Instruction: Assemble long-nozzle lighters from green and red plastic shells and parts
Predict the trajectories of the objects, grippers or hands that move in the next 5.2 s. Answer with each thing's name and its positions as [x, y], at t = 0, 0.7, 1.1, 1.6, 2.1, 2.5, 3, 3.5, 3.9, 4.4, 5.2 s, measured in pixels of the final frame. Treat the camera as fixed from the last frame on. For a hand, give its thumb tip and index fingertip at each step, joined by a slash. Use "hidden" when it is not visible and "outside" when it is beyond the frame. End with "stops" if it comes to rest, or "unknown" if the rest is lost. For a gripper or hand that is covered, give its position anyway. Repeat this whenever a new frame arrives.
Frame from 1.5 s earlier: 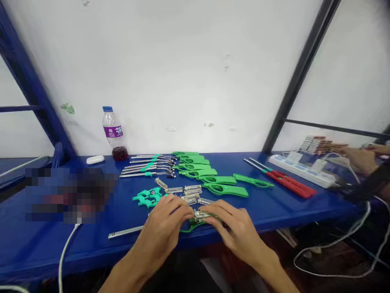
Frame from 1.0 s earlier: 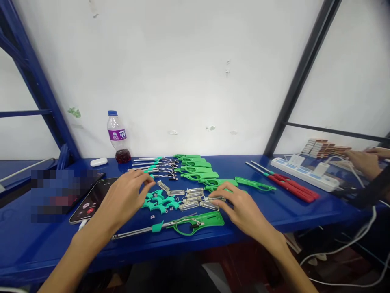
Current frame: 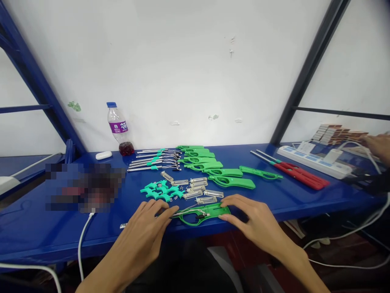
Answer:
green lighter shell half: [202, 214] [203, 212] [202, 211] [203, 210] [203, 208] [235, 200] [253, 191] [255, 192] [255, 192] [255, 192] hidden
green lighter shell cover: [261, 173] [261, 173] [261, 173] [261, 173] [261, 173] [261, 173] [261, 173] [253, 170] [292, 162] [279, 190] [261, 187]
metal nozzle with teal collar: [166, 216] [165, 186] [154, 166] [159, 171] [158, 170] [153, 171] stops
left hand: [164, 218]/[180, 209] [150, 192]/[167, 182] [151, 166]/[159, 165] [164, 171]/[167, 173] [160, 168]/[166, 167] [196, 182]/[203, 178] [202, 188]/[209, 188] [204, 187]/[209, 182] [204, 182]/[209, 178] [297, 225]/[291, 197] [249, 195]/[252, 184]
right hand: [222, 215]/[221, 211] [223, 214]/[218, 204] [222, 213]/[218, 204] [223, 212]/[218, 203] [221, 212]/[217, 202] [256, 203]/[252, 184] [269, 190]/[268, 183] [246, 172]/[243, 165] [283, 158]/[281, 139] [281, 179]/[278, 162] [290, 181]/[283, 180]

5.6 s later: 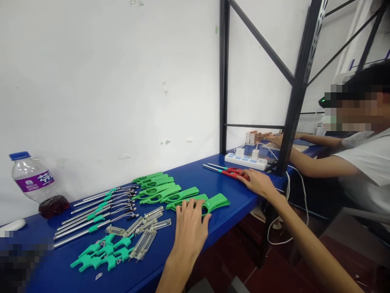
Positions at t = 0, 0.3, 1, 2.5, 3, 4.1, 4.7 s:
green lighter shell cover: [212, 203] [210, 201] [199, 210] stops
red long-nozzle lighter: [232, 174] [232, 175] [154, 284] outside outside [110, 292] outside
teal plastic trigger: hidden hidden [160, 277] outside outside [117, 285] [100, 292]
right hand: [237, 176]/[240, 174] [236, 178]/[238, 175] [185, 291]/[178, 263] [153, 217]/[146, 238] [164, 203]/[155, 226] [147, 218]/[138, 223] [149, 224]/[135, 226]

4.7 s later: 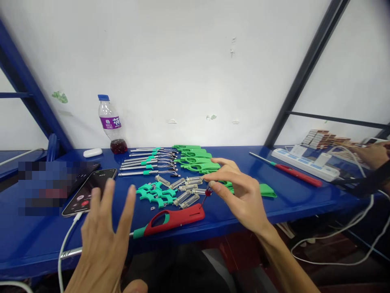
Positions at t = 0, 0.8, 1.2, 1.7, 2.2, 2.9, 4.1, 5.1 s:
small screwdriver: [208, 192] [210, 190] [210, 186] [211, 191] [211, 186] [212, 182] [212, 190] [211, 185]
left hand: [153, 258]/[137, 194] [154, 231]/[170, 213] [153, 232]/[170, 215] [152, 231]/[170, 214] [153, 231]/[170, 214] [152, 231]/[170, 215] [154, 230]/[169, 213] [156, 230]/[169, 217]
right hand: [210, 183]/[202, 179] [213, 180]/[209, 176] [209, 176]/[206, 165] [209, 179]/[209, 172] [215, 174]/[209, 163] [215, 177]/[212, 162] [216, 184]/[216, 172] [213, 181]/[212, 163]

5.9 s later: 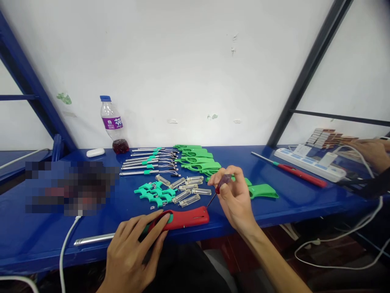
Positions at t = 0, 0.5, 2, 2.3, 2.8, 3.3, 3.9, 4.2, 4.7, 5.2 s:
small screwdriver: [218, 190] [235, 191] [211, 199] [210, 198] [209, 200] [211, 201] [207, 212] [209, 215] stops
right hand: [221, 185]/[222, 177] [218, 195]/[212, 185] [198, 201]/[201, 206] [199, 200]/[200, 204] [202, 200]/[201, 204] [200, 202]/[201, 206] [200, 204]/[208, 214] [207, 210]/[208, 216] [200, 206]/[207, 213] [201, 208]/[204, 212]

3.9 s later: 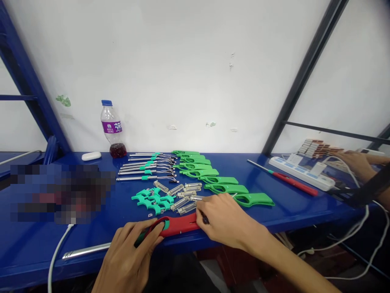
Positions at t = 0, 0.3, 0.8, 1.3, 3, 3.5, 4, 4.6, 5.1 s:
red long-nozzle lighter: [161, 227] [162, 227] [160, 228] [161, 228] [174, 243] [167, 233] [165, 232] [162, 233] [168, 232]
red lighter shell cover: hidden hidden hidden hidden [192, 239] [180, 230] [174, 230] [171, 230] [239, 173]
small screwdriver: [206, 219] [208, 222] [207, 221] [208, 222] [238, 230] [239, 225] [227, 208] [215, 209] [257, 182]
teal plastic trigger: [166, 225] [166, 225] [166, 226] [166, 225] [184, 241] [176, 231] stops
left hand: [152, 236]/[166, 223] [153, 235]/[166, 222] [153, 236]/[166, 223] [152, 236]/[165, 223] [148, 277]/[164, 246] [149, 234]/[159, 222] [149, 235]/[156, 226] [148, 232]/[151, 229] [145, 234]/[152, 220]
right hand: [200, 211]/[207, 221] [206, 217]/[207, 223] [200, 212]/[206, 219] [200, 215]/[204, 219] [210, 242]/[210, 235] [213, 227]/[197, 217] [172, 253]/[177, 222] [160, 242]/[171, 228] [225, 176]/[228, 168]

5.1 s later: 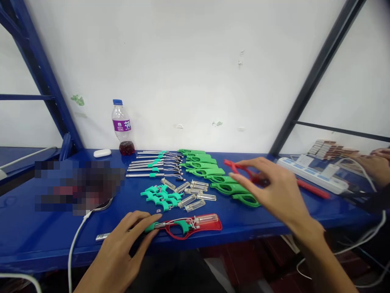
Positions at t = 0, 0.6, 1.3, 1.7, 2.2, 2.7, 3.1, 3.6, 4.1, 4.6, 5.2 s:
red long-nozzle lighter: [177, 227] [182, 225] [179, 224] [182, 222] [182, 222] [190, 222] stops
red lighter shell cover: [249, 173] [279, 189] stops
small screwdriver: [266, 182] [287, 205] [232, 232] [256, 229] [236, 225] [226, 222] [227, 221] [228, 222] [229, 225] [238, 221] [235, 223]
teal plastic trigger: [183, 225] [185, 223] [142, 202] [139, 205] stops
clear fuel tank: [207, 219] [207, 219] [207, 219] [207, 219] [207, 219] [206, 217] [207, 212] [206, 210] [208, 211] [218, 203] [209, 204]
left hand: [155, 228]/[161, 215] [175, 217]/[180, 221] [135, 202]/[136, 200] [147, 205]/[143, 187] [186, 222]/[192, 209] [191, 217]/[197, 218] [190, 215]/[196, 216] [189, 212]/[195, 219] [190, 211]/[196, 220] [190, 210]/[196, 218] [196, 209]/[199, 209]
right hand: [233, 175]/[236, 168] [259, 192]/[259, 191] [215, 218]/[206, 214] [236, 211]/[226, 187] [225, 214]/[209, 206] [207, 216]/[203, 216] [211, 212]/[204, 210] [212, 209]/[204, 206] [216, 210]/[206, 205] [230, 204]/[215, 197] [221, 206]/[210, 199]

